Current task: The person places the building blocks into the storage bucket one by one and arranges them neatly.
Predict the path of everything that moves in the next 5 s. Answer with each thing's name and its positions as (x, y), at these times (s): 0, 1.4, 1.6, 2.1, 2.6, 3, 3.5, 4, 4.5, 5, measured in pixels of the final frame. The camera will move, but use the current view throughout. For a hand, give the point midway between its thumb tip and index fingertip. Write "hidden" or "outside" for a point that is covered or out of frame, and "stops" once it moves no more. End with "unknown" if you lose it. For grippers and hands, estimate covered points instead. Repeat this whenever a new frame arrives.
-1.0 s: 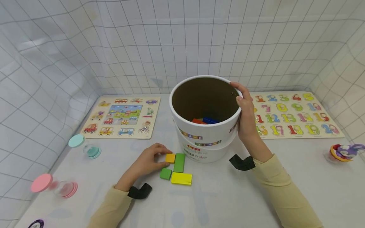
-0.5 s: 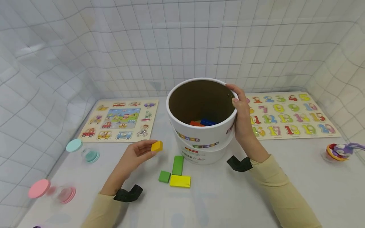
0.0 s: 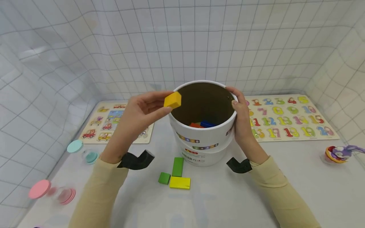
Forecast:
green rectangular block: (178, 167) (178, 167) (177, 166) (171, 159) (168, 101) hidden hidden hidden hidden hidden
small green square block: (164, 179) (164, 179) (164, 179) (164, 179) (164, 179) (164, 179) (164, 179) (164, 179) (165, 173) (156, 147)
left hand: (166, 103) (173, 166) (172, 166) (164, 153) (158, 95) (173, 92) (151, 136) (158, 174) (160, 174) (149, 147)

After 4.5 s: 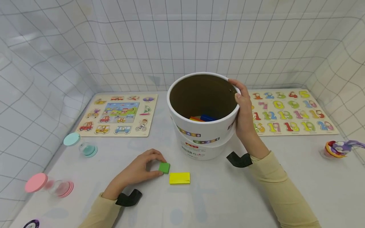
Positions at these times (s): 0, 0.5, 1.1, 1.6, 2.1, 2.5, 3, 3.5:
small green square block: (164, 168) (156, 142) (184, 96) hidden hidden hidden hidden hidden
yellow rectangular block: (180, 178) (180, 178) (180, 178) (180, 178) (180, 178) (180, 178) (180, 182) (176, 153)
left hand: (159, 169) (148, 142) (173, 94) (154, 101) (169, 161) (174, 178) (174, 181) (168, 149)

